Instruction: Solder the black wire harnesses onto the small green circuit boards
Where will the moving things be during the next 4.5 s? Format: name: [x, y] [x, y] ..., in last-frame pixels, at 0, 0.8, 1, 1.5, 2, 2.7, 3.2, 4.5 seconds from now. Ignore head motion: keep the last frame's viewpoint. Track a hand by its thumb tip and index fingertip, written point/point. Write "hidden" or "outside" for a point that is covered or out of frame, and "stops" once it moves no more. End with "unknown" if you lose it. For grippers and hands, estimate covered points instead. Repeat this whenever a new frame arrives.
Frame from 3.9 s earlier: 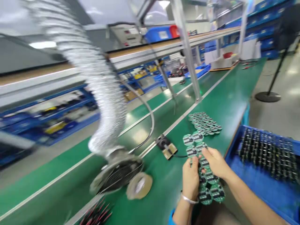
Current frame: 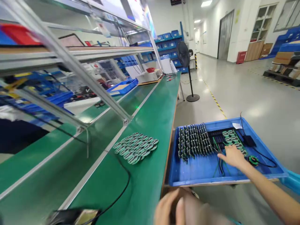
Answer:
green circuit board panel: hidden [206, 146] [205, 148] [207, 149] [186, 143] [213, 149] hidden hidden
green circuit board panel: [234, 141] [234, 141] [234, 141] [234, 141] [234, 141] [234, 141] [218, 148] [222, 151]
blue-handled pliers: hidden [222, 152] [220, 152] [221, 153] [229, 149] [231, 144] [237, 146] [247, 157]
right hand: [220, 154]/[226, 150] [222, 153]/[222, 159] [220, 154]/[220, 159] [220, 151]/[219, 159] [228, 151]/[228, 149] [232, 150]/[236, 143] [231, 149]/[232, 153] [244, 156]/[245, 161]

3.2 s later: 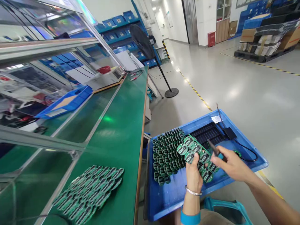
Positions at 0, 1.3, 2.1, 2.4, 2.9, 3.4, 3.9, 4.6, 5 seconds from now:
green circuit board panel: hidden hidden [194, 144] [195, 160] stops
green circuit board panel: [198, 157] [203, 159] [210, 151] stops
blue-handled pliers: [217, 152] [229, 156] [240, 146] [234, 131] [224, 128] [221, 125] [248, 121] [242, 123] [236, 127]
square black module with cable: [229, 133] [229, 133] [229, 133] [229, 133] [231, 132] [232, 131] [234, 129] [228, 130] [228, 136]
round green and black module with cable: [237, 154] [237, 154] [237, 154] [237, 154] [237, 154] [237, 154] [236, 153] [228, 155] [230, 158]
left hand: [195, 152]/[197, 150] [204, 153]/[201, 152] [198, 147]/[198, 143] [186, 145]/[182, 139] [185, 145]/[180, 139] [184, 145]/[181, 140] [241, 165]/[233, 151] [232, 163]/[226, 150] [232, 165]/[228, 152]
right hand: [211, 159]/[213, 161] [227, 158]/[229, 160] [241, 152]/[243, 147] [233, 137]/[237, 134] [225, 132]/[228, 129] [222, 128]/[226, 125] [239, 126]/[241, 124] [233, 129]/[236, 127] [229, 133]/[231, 131]

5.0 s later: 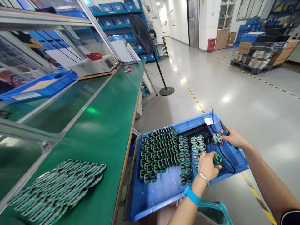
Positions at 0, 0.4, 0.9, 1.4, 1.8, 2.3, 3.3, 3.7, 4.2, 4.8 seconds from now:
green circuit board panel: [185, 160] [183, 157] [187, 162] [190, 154] [193, 151] stops
green circuit board panel: hidden hidden hidden hidden hidden hidden hidden [169, 148] [174, 163] [176, 166]
blue-handled pliers: [225, 131] [218, 135] [236, 139] [237, 140] [236, 141] [233, 140] [231, 139] [229, 141] [193, 161] [194, 164]
left hand: [219, 166]/[216, 154] [192, 147]/[192, 142] [187, 141]/[182, 137] [183, 143]/[178, 137] [175, 138]/[174, 135] [180, 138]/[181, 132] [181, 145]/[179, 137] [170, 139]/[164, 134] [166, 154]/[166, 151] [170, 155]/[170, 152]
right hand: [219, 136]/[221, 134] [217, 138]/[218, 137] [228, 140]/[230, 141] [229, 139]/[230, 142] [228, 141]/[229, 143] [225, 141]/[226, 143] [224, 140]/[224, 141] [226, 140]/[223, 143] [192, 165]/[192, 169] [191, 166]/[193, 170]

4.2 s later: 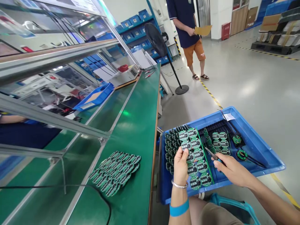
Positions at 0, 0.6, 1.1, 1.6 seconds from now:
green circuit board panel: [195, 157] [197, 160] [198, 165] [188, 159]
blue-handled pliers: [215, 157] [215, 160] [215, 164] [217, 154]
right hand: [214, 161]/[214, 164] [213, 161]/[215, 165] [211, 162]/[215, 171] [218, 159]/[213, 147]

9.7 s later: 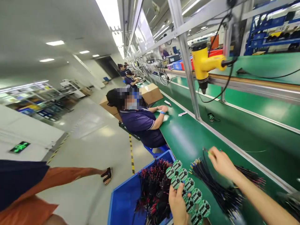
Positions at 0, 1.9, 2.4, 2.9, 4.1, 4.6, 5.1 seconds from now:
black wire harness: hidden [218, 175] [217, 176] [237, 194] [226, 198] [234, 194] [243, 206]
left hand: [183, 181]/[180, 178] [228, 193]/[228, 189] [226, 191]/[228, 191] outside outside [243, 213]/[248, 209] [255, 197]/[256, 196]

